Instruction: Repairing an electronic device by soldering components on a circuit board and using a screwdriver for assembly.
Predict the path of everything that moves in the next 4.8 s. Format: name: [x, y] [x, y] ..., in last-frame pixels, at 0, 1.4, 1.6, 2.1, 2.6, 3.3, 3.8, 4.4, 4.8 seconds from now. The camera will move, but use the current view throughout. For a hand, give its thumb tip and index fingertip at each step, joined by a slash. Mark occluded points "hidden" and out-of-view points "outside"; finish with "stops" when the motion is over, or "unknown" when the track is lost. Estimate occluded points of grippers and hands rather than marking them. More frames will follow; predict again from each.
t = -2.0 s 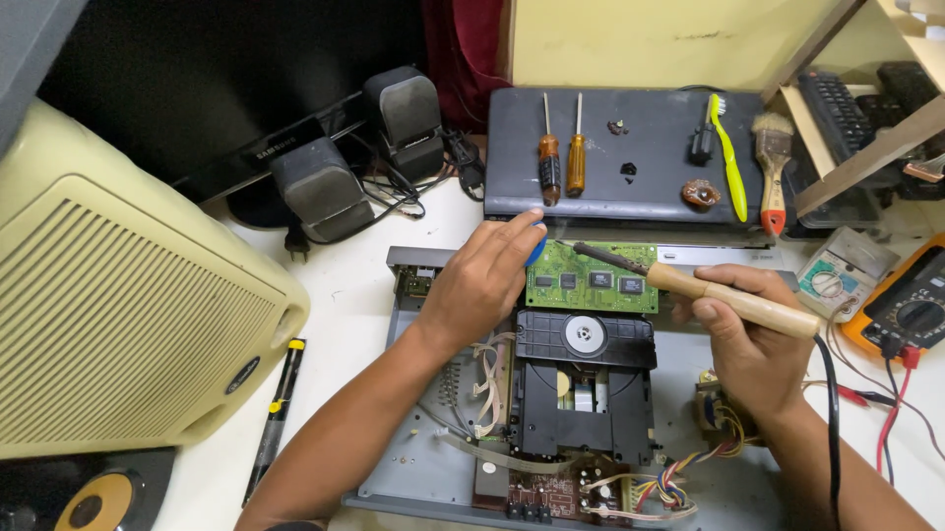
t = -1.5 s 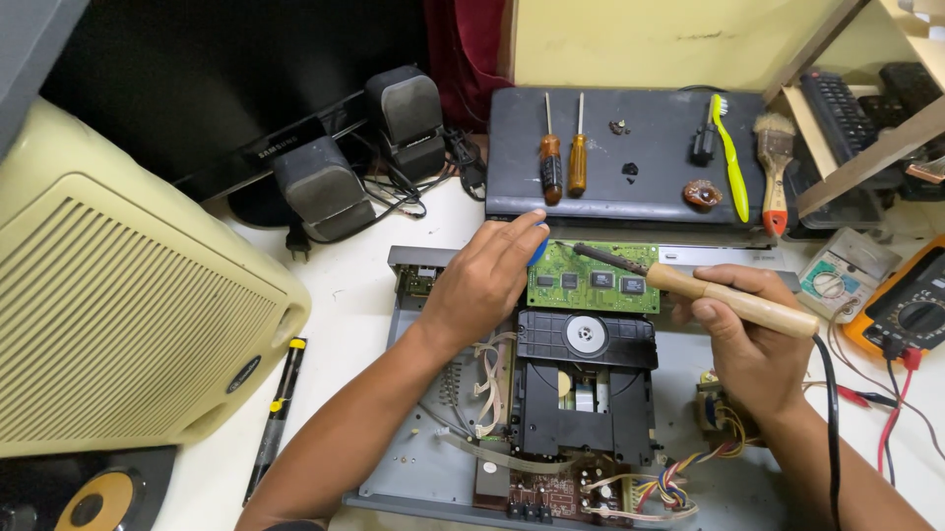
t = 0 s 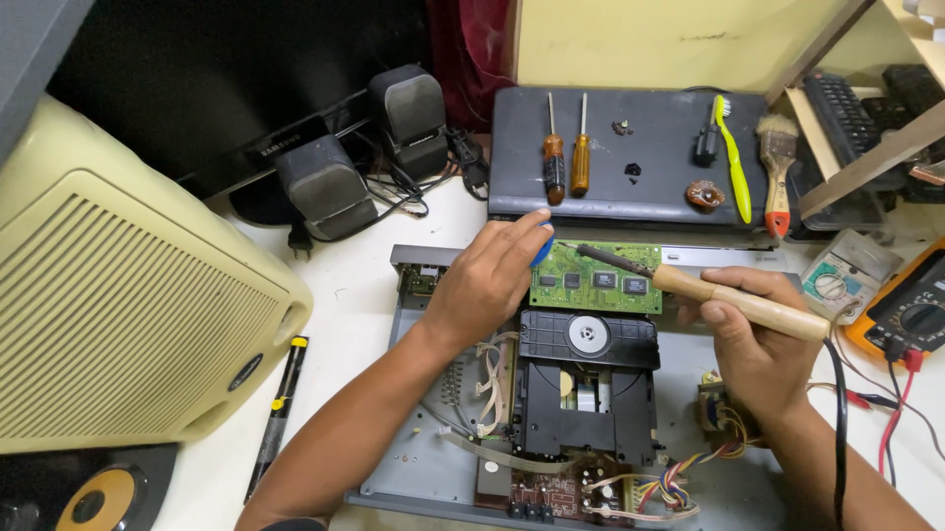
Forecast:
wooden-handled soldering iron: [694, 289] [716, 288] [714, 291] stops
blue solder wire spool: [542, 249] [536, 259] [540, 260] [541, 259] [533, 251] [527, 251] [516, 246] [555, 255] [552, 256]
left hand: [522, 255]/[547, 228] [531, 277]/[541, 239] [532, 276]/[547, 239] [533, 276]/[548, 237] [524, 269]/[540, 234] [522, 273]/[529, 227] [513, 270]/[512, 216] [549, 278]/[561, 224] [542, 275]/[559, 227]
right hand: [711, 300]/[712, 278] [738, 297]/[738, 282] [736, 296]/[731, 280] [739, 296]/[735, 285] [741, 301]/[736, 286] [743, 301]/[738, 285] [744, 300]/[738, 284] [753, 299]/[749, 287] [743, 299]/[736, 286]

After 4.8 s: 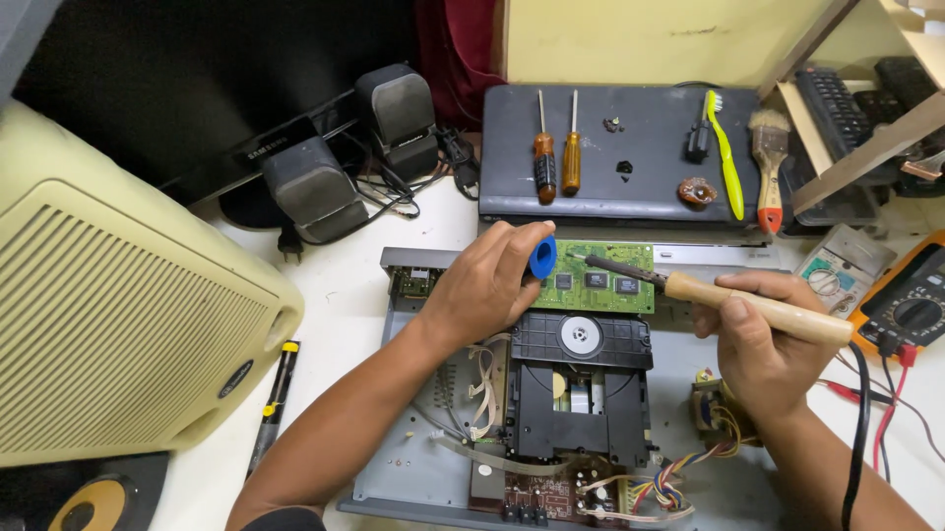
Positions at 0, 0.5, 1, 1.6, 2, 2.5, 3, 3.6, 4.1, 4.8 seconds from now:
blue solder wire spool: [542, 257] [546, 257] [549, 256] [550, 256] [551, 256] [551, 256] [547, 252] [366, 316] [352, 327] [352, 327]
black and yellow desoldering pump: [270, 412] [270, 412] [270, 412] [270, 412] [270, 412] [270, 412] [270, 412] [270, 412] [273, 400] [277, 385]
left hand: [533, 275]/[548, 228] [537, 272]/[553, 229] [538, 270]/[556, 230] [539, 271]/[558, 230] [538, 270]/[559, 230] [539, 269]/[560, 229] [543, 267]/[554, 226] [359, 333]/[358, 315] [358, 357]/[339, 322] [283, 398]/[271, 343]

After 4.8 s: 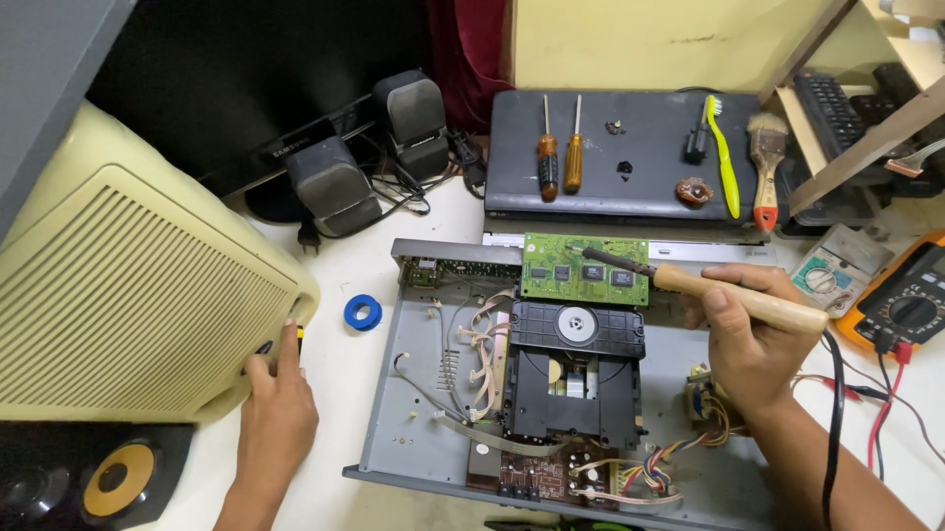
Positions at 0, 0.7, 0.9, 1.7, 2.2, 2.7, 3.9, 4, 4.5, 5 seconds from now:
black and yellow desoldering pump: [292, 361] [275, 411] [271, 402] [271, 398] [249, 317] [531, 400] [395, 299] [376, 297] [341, 288] [318, 328]
left hand: [297, 376]/[288, 325] [254, 362]/[288, 401] [265, 391]/[276, 373] [289, 407]/[296, 397] [260, 354]/[295, 312] [412, 232]/[406, 232] [379, 311]/[393, 252] [395, 317]/[387, 242] [342, 312]/[381, 266] [277, 358]/[362, 342]

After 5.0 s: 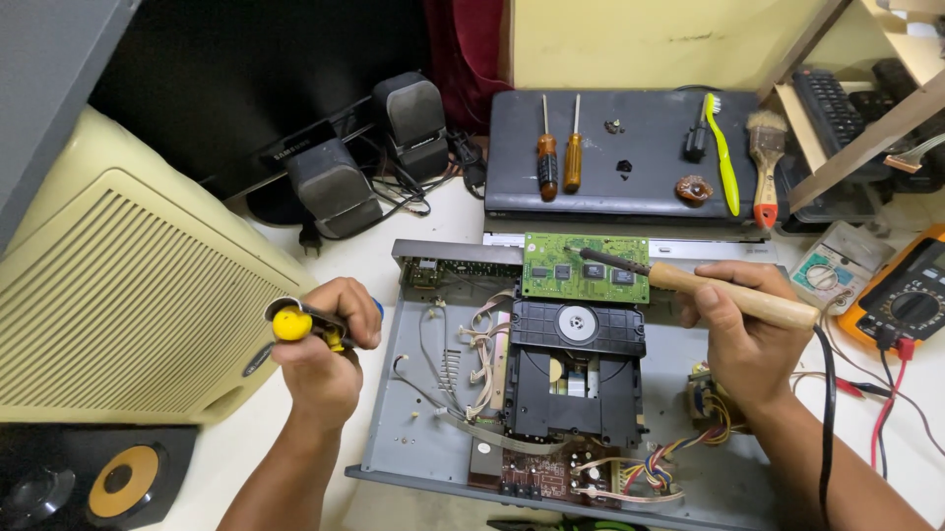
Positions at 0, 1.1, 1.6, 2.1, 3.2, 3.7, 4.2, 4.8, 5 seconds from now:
black and yellow desoldering pump: [320, 327] [265, 315] [292, 305] [337, 262] [441, 218] [492, 173] [531, 183] [535, 187] [538, 189]
left hand: [280, 358]/[364, 342] [249, 315]/[281, 310] [257, 295]/[313, 297] [373, 268]/[357, 229] [459, 241]/[467, 199] [511, 188]/[507, 156] [548, 199]/[544, 173] [551, 204]/[549, 181] [547, 204]/[550, 181]

